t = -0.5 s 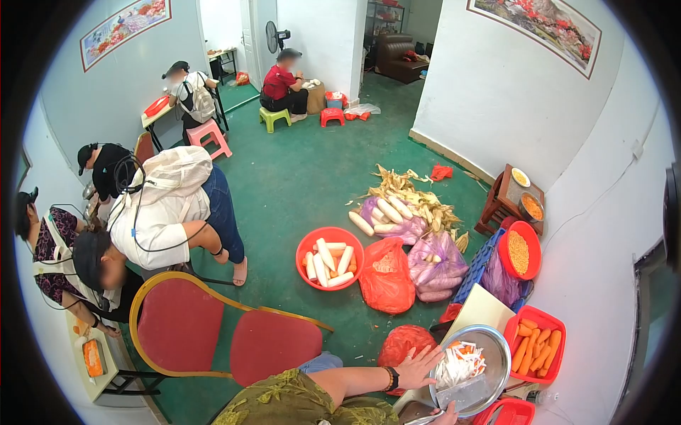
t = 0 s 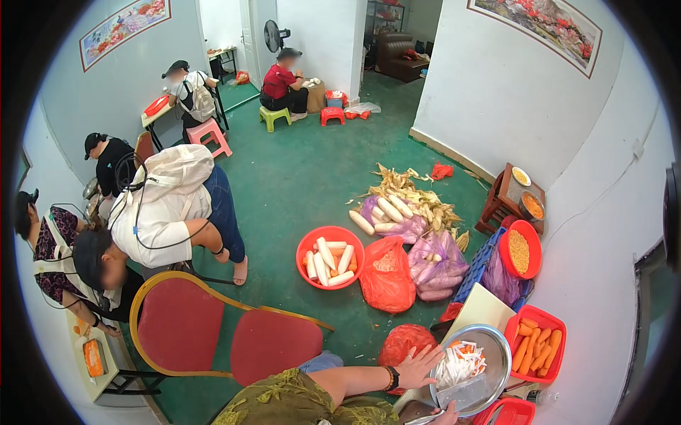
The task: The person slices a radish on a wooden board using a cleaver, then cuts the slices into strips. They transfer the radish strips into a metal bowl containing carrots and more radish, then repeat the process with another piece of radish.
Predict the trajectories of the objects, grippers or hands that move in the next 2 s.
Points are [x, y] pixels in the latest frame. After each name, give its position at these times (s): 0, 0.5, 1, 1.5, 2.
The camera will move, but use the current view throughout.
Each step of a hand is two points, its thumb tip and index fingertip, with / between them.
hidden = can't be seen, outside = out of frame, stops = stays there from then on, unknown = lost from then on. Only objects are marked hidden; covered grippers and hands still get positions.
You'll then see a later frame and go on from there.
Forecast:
steel cleaver: [456, 396] [456, 397] [456, 397] [456, 401] outside
right hand: [455, 401]/[448, 406] [454, 402]/[449, 405] [454, 401]/[450, 404] [455, 405]/[456, 404] outside

